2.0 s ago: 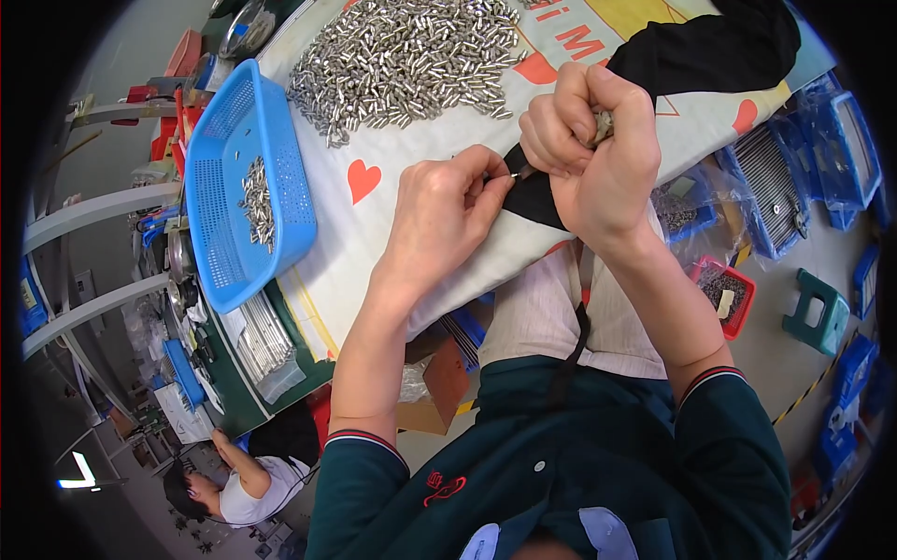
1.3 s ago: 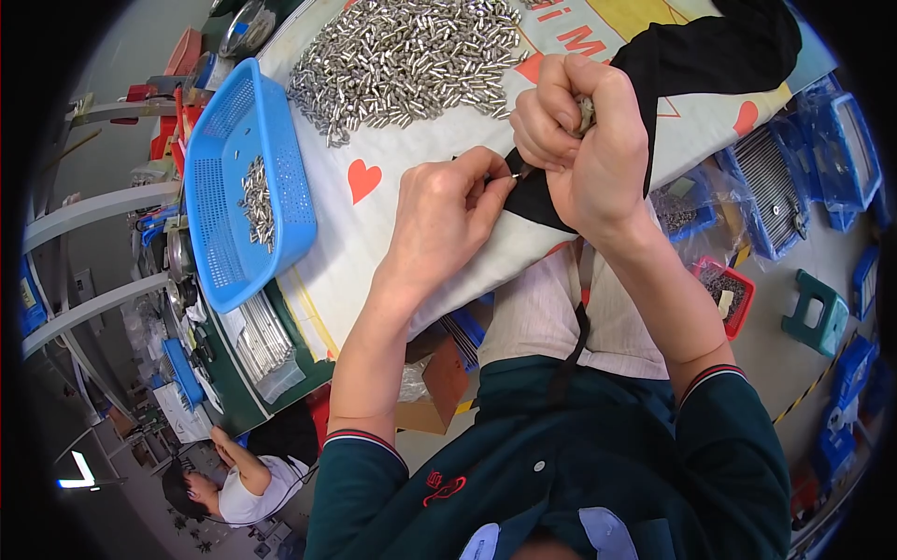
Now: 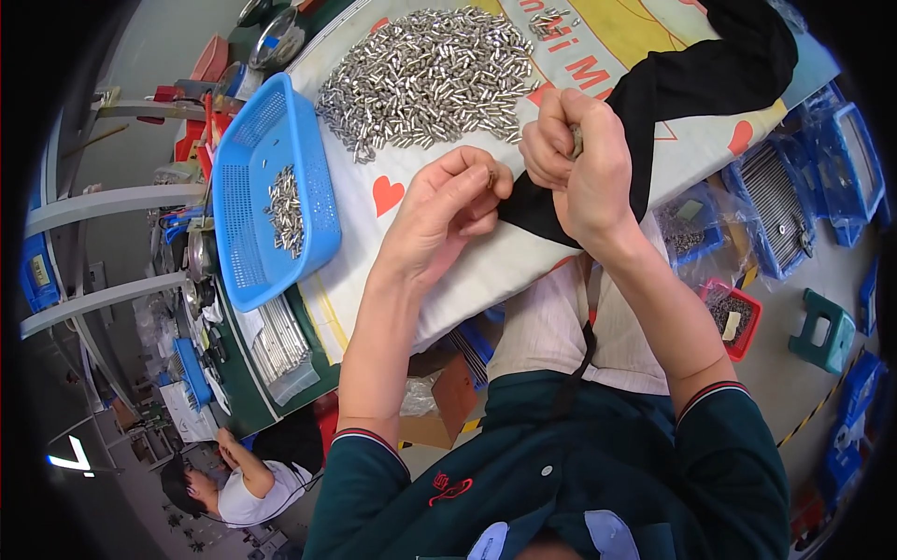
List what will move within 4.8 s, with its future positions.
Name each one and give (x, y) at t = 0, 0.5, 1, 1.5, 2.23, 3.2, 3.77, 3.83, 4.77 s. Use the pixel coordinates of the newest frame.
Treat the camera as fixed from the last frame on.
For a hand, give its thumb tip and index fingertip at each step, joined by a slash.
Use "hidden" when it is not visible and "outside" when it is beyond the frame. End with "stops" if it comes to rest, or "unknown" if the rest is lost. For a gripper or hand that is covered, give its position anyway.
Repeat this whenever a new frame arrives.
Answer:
metal scraper with cloth-wrapped handle: (576, 140) (582, 138) (584, 141) (581, 140) (583, 141) (590, 147) (563, 151) (558, 152) (574, 141)
small silver metal sleeve: (492, 175) (475, 162) hidden hidden hidden hidden hidden hidden hidden
small silver metal sleeve: hidden hidden hidden hidden hidden (519, 198) (522, 197) (522, 197) (495, 173)
left hand: (486, 171)/(491, 175) (461, 157)/(484, 146) (432, 148)/(463, 146) (272, 165)/(262, 157) (487, 191)/(481, 184) (508, 208)/(495, 204) (508, 207)/(496, 203) (507, 206)/(497, 202) (482, 174)/(491, 168)
right hand: (565, 94)/(568, 146) (566, 97)/(573, 147) (572, 92)/(574, 148) (564, 105)/(571, 151) (571, 93)/(573, 145) (579, 100)/(581, 154) (546, 100)/(554, 156) (543, 100)/(551, 157) (559, 101)/(566, 150)

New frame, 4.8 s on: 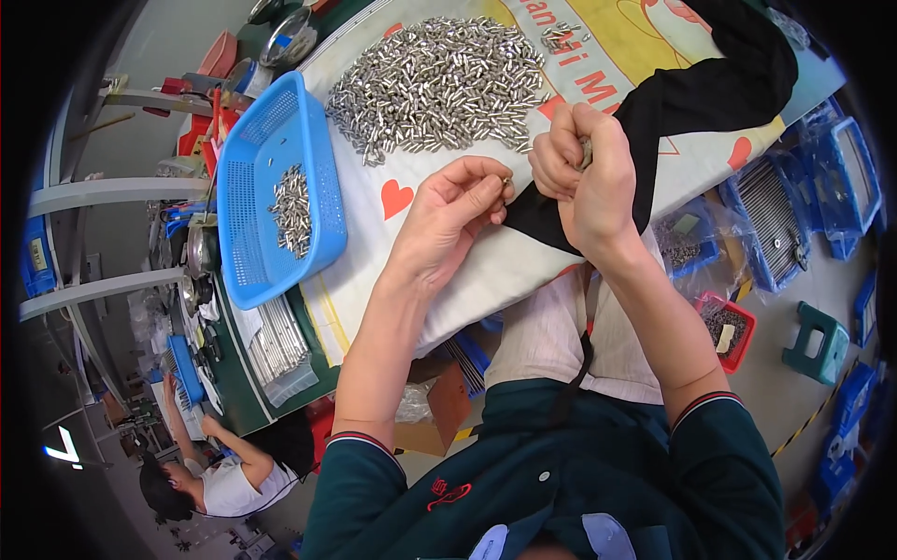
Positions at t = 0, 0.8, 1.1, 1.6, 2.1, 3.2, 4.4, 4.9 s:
small silver metal sleeve: (506, 181) (483, 170) (430, 145) hidden hidden hidden hidden hidden
small silver metal sleeve: hidden hidden hidden hidden (490, 177) (523, 209) stops
left hand: (494, 181)/(502, 175) (465, 155)/(493, 160) (441, 143)/(443, 144) (468, 181)/(466, 171) (480, 188)/(483, 172) (511, 219)/(507, 207) (510, 216)/(503, 216) (509, 215)/(502, 215)

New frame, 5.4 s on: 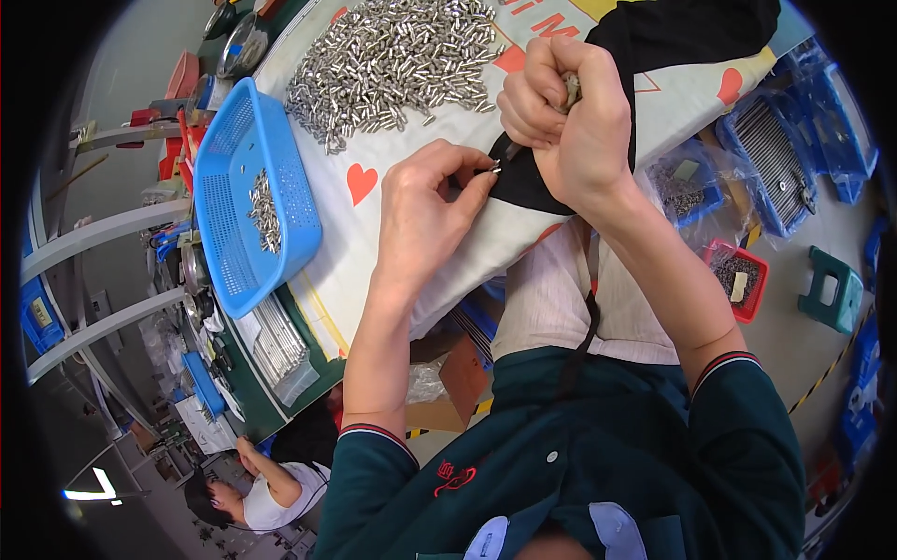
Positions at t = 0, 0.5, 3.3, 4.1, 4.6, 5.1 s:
small silver metal sleeve: (496, 168) (497, 167) (463, 138) (421, 136) (421, 130) hidden
left hand: (483, 180)/(479, 171) (482, 179)/(480, 171) (464, 144)/(466, 135) (403, 131)/(437, 117) (403, 125)/(439, 119) (404, 128)/(431, 121)

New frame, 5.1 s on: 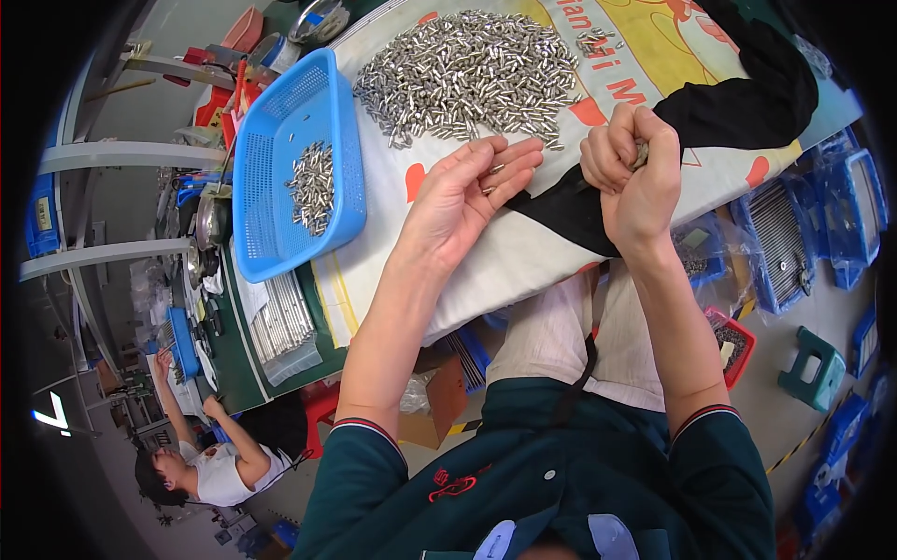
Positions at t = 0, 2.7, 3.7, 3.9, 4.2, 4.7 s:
metal scraper with cloth-wrapped handle: (639, 154) hidden (640, 154) (663, 156) (636, 157) (625, 158)
small silver metal sleeve: hidden hidden (547, 182) (553, 202) stops
left hand: (483, 146)/(506, 147) (451, 121)/(481, 127) (531, 189)/(525, 185) (538, 211)/(532, 206) stops

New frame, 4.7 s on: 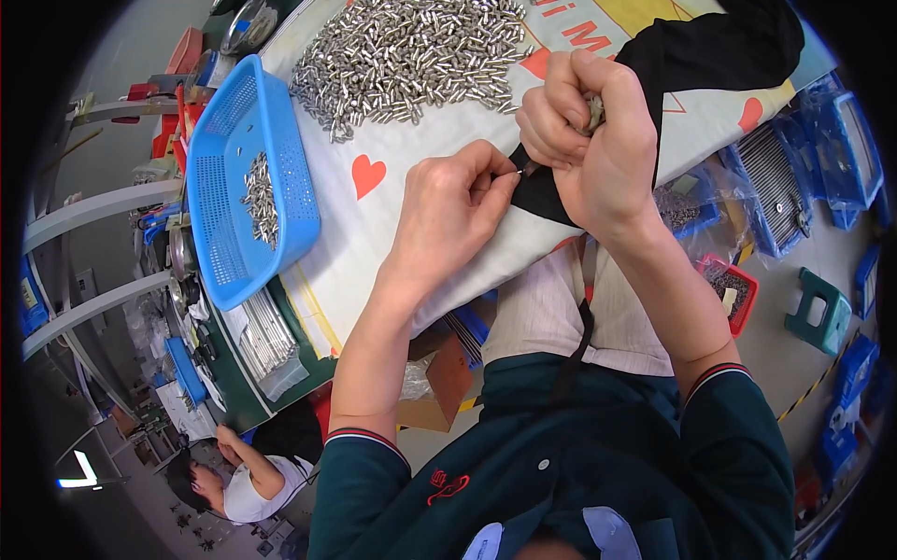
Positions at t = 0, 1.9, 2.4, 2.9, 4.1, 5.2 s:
small silver metal sleeve: (520, 172) hidden (520, 173) (522, 169) (453, 131) hidden

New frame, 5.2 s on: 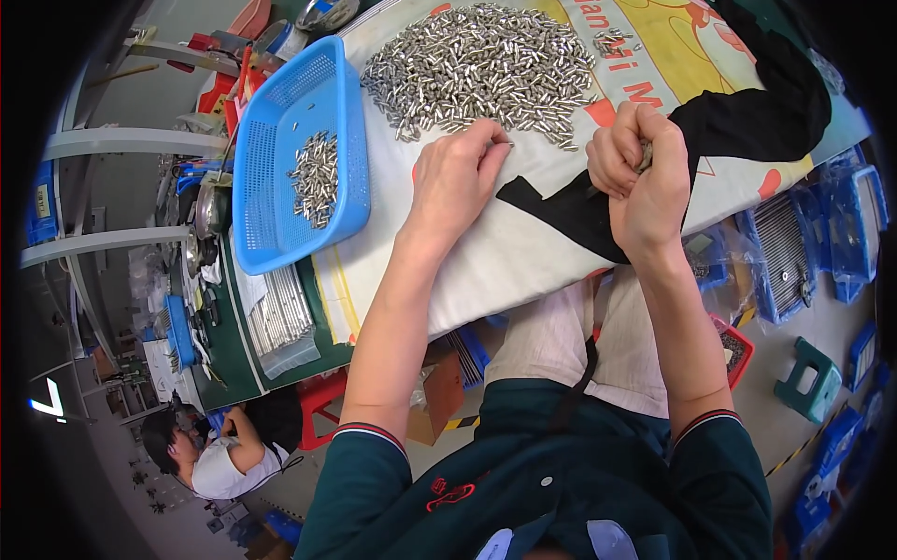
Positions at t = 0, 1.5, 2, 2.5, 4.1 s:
small silver metal sleeve: (510, 144) (488, 139) (487, 136) hidden hidden
left hand: (500, 149)/(496, 141) (478, 136)/(497, 125) (476, 132)/(497, 128) (465, 150)/(463, 141) (464, 134)/(481, 120)

